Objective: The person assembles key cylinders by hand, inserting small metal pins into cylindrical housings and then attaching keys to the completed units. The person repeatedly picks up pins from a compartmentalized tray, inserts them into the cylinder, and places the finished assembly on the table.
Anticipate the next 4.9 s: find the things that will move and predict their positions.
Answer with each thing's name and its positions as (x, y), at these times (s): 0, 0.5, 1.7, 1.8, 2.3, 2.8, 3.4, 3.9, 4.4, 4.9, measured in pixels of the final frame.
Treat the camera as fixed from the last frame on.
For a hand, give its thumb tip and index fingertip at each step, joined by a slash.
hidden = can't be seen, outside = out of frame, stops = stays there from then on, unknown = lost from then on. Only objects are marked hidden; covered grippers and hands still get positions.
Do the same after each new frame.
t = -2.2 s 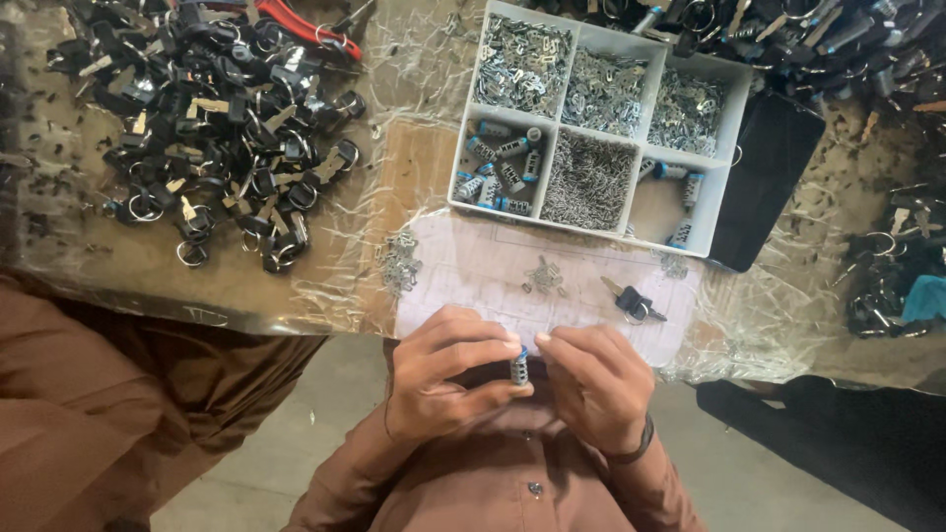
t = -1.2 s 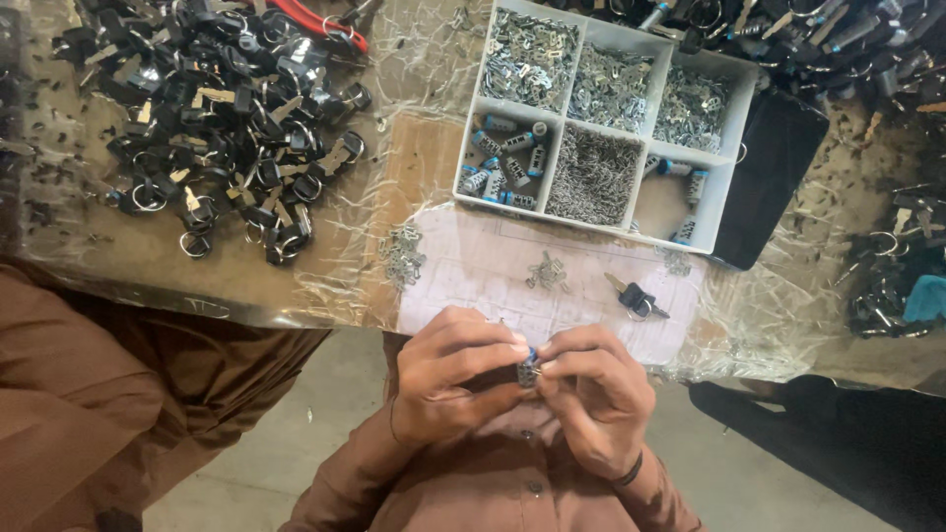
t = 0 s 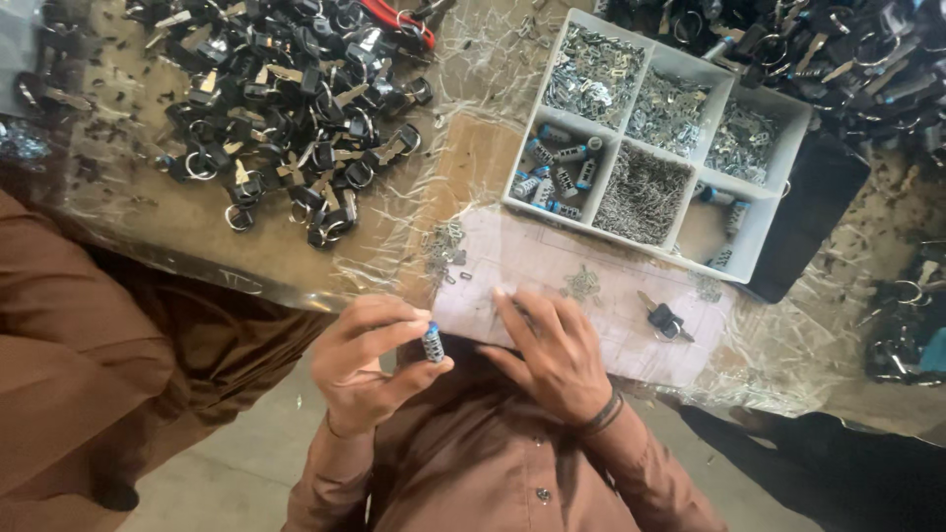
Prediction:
silver lock cylinder with blue end: (433, 343) (531, 373) (559, 380) (560, 380) (555, 384) (558, 379) (562, 386) (495, 371) (471, 363) (543, 382)
left hand: (451, 363)/(423, 322) (532, 393)/(526, 352) (554, 394)/(563, 360) (555, 394)/(565, 360) (550, 399)/(559, 362) (553, 397)/(562, 357) (558, 401)/(569, 368) (503, 401)/(491, 353) (482, 391)/(467, 342) (544, 403)/(544, 359)
right hand: (486, 350)/(499, 294) (557, 374)/(560, 359) (575, 381)/(583, 379) (576, 380)/(581, 379) (566, 365)/(582, 337) (562, 402)/(572, 393) (576, 392)/(580, 386) (507, 363)/(521, 320) (518, 385)/(514, 367) (551, 408)/(560, 398)

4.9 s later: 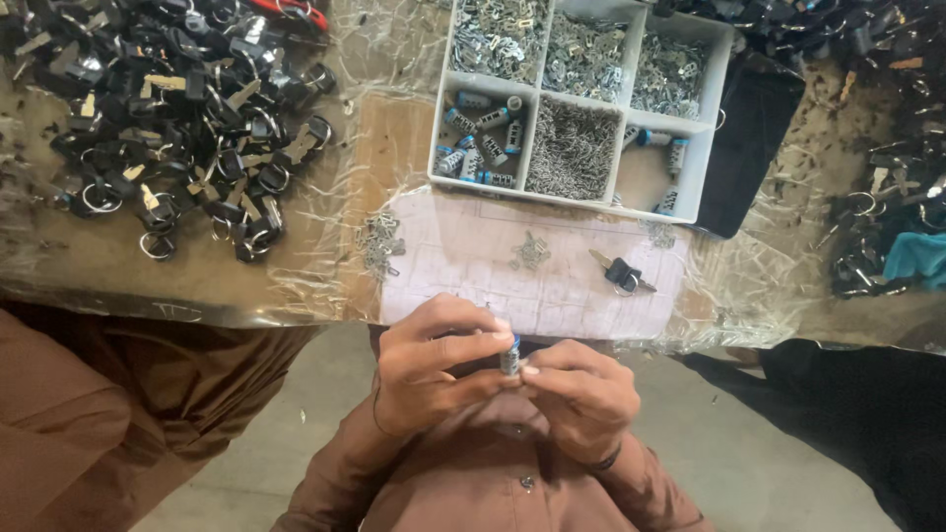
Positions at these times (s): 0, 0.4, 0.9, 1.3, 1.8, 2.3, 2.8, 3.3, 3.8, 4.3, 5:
silver lock cylinder with blue end: (510, 356) (517, 360) (530, 365) (517, 362) (524, 360) (531, 362) (539, 357) (546, 354) (545, 358) (552, 354) (532, 316)
pair of black-headed keys on a ring: (622, 275) (622, 275) (622, 275) (622, 275) (622, 275) (622, 275) (622, 275) (622, 275) (622, 275) (622, 275) (625, 311)
left hand: (515, 378)/(505, 334) (520, 381)/(512, 340) (534, 387)/(526, 351) (526, 384)/(513, 344) (531, 383)/(521, 341) (536, 382)/(529, 340) (543, 380)/(536, 337) (547, 379)/(544, 334) (540, 376)/(546, 333) (551, 377)/(548, 330) (519, 327)/(528, 307)
right hand: (530, 380)/(534, 369) (556, 371)/(560, 371) (538, 383)/(549, 361) (653, 293)/(665, 281) (660, 257)/(673, 236) (692, 262)/(692, 256) (650, 331)/(640, 320) (579, 360)/(573, 353) (561, 362)/(587, 364) (571, 361)/(581, 326) (600, 301)/(616, 289)

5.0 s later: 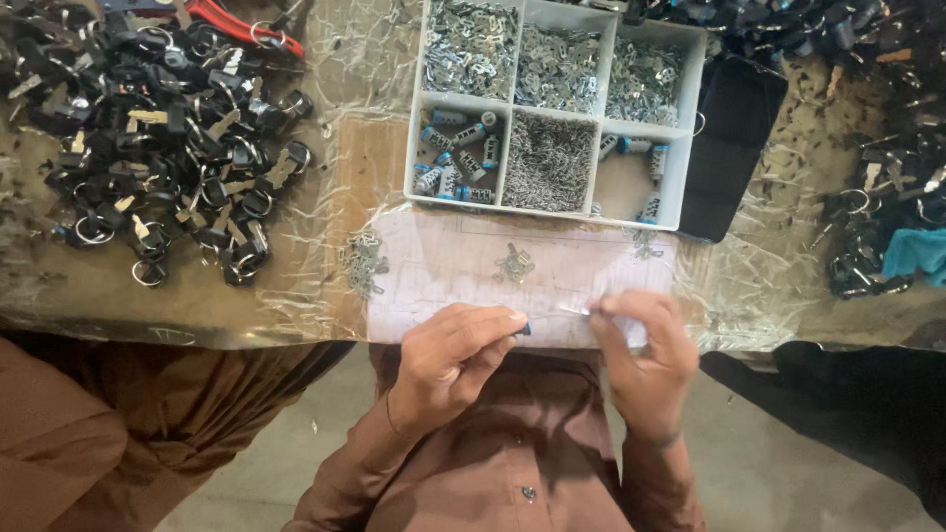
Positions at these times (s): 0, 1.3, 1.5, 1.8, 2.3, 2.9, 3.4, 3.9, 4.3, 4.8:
silver lock cylinder with blue end: (519, 328) (559, 356) hidden hidden hidden hidden hidden hidden hidden hidden
pair of black-headed keys on a ring: (612, 321) (582, 336) hidden hidden hidden hidden hidden hidden hidden hidden
silver lock cylinder with blue end: (634, 145) (634, 145) (634, 145) (634, 145) hidden hidden (580, 217) (536, 182) stops
left hand: (508, 339)/(514, 320) (440, 300)/(439, 281) (461, 299)/(455, 282) (481, 282)/(480, 259) (517, 237)/(517, 210) (555, 226)/(565, 196) (577, 234)/(586, 191) (543, 198)/(536, 140) (534, 192)/(537, 145) (536, 195)/(534, 151)
right hand: (591, 309)/(606, 297) (581, 340)/(578, 326) (711, 275)/(757, 207) (644, 242)/(669, 203) (617, 181)/(623, 161) (601, 191)/(605, 157) (573, 238)/(590, 229) (569, 183)/(580, 163) (563, 168)/(570, 152) (551, 187)/(553, 174)

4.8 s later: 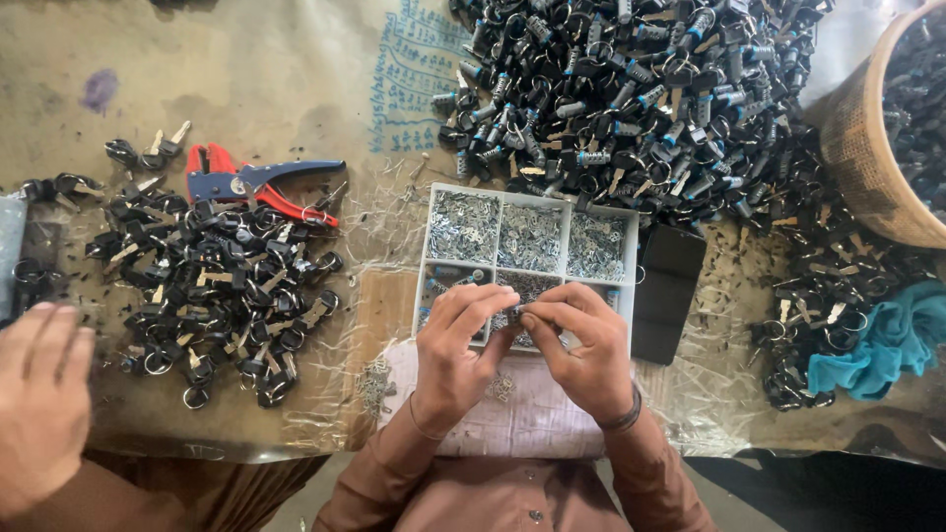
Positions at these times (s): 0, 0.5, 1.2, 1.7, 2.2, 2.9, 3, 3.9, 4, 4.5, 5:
left hand: (515, 326)/(511, 296) (518, 326)/(522, 303) (518, 333)/(525, 310) (521, 343)/(518, 309) (522, 344)/(522, 313) (519, 341)/(521, 312) (518, 342)/(517, 309) (512, 327)/(519, 295) (516, 327)/(518, 293) (518, 328)/(516, 297) (519, 331)/(525, 307)
right hand: (527, 318)/(528, 309) (535, 326)/(535, 315) (530, 331)/(530, 319) (537, 328)/(539, 327) (537, 334)/(538, 332) (535, 333)/(535, 327) (537, 332)/(537, 328) (536, 300)/(539, 291) (539, 306)/(542, 295) (533, 323)/(544, 305) (535, 325)/(549, 308)

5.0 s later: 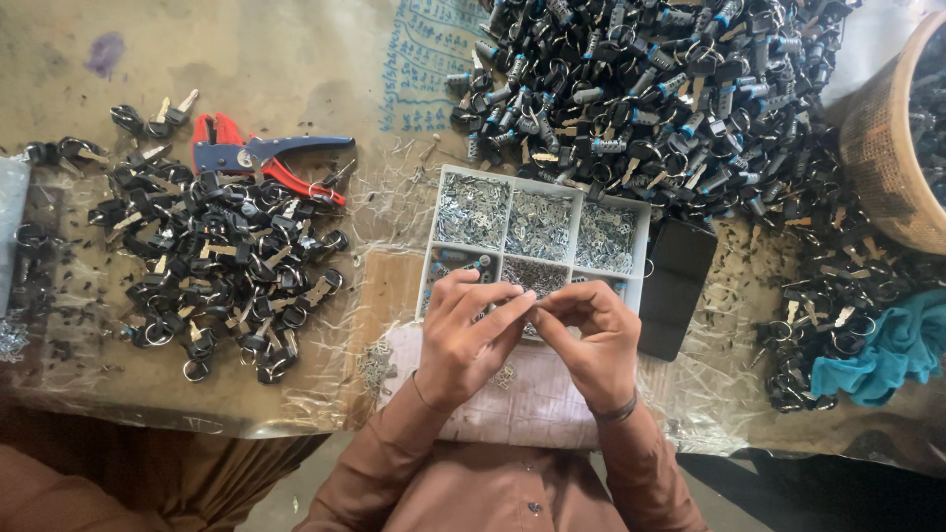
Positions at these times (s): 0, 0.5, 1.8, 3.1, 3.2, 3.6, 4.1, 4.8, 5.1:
right hand: (538, 315)/(553, 299) (540, 317)/(556, 304) (534, 308)/(536, 301) (542, 307)/(542, 305) (540, 309)/(539, 307) (533, 311)/(535, 308) (535, 310)/(536, 308) (551, 306)/(547, 313) (543, 299)/(549, 290)

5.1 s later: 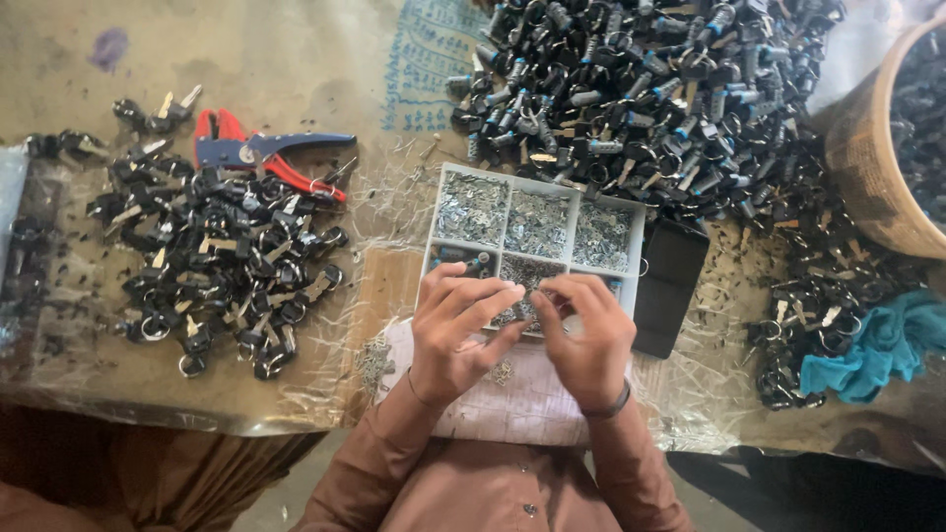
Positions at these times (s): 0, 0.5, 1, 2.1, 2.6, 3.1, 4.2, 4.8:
silver lock cylinder with blue end: (517, 309) (498, 310) (498, 310) (503, 300) (505, 303) (507, 304) (428, 409) (505, 447)
pair of black-headed keys on a ring: hidden (768, 341) (803, 337) (561, 395) (564, 401) (573, 385) (572, 376) (572, 376)
left hand: (520, 320)/(516, 291) (505, 319)/(494, 295) (506, 317)/(496, 295) (507, 306)/(496, 284) (510, 310)/(500, 289) (514, 313)/(503, 291) (444, 422)/(420, 399) (509, 465)/(502, 433)
right hand: (541, 296)/(547, 287) (748, 317)/(771, 314) (806, 323)/(804, 322) (550, 402)/(571, 387) (565, 406)/(569, 391) (570, 381)/(571, 368) (481, 436)/(511, 385) (542, 434)/(548, 431)

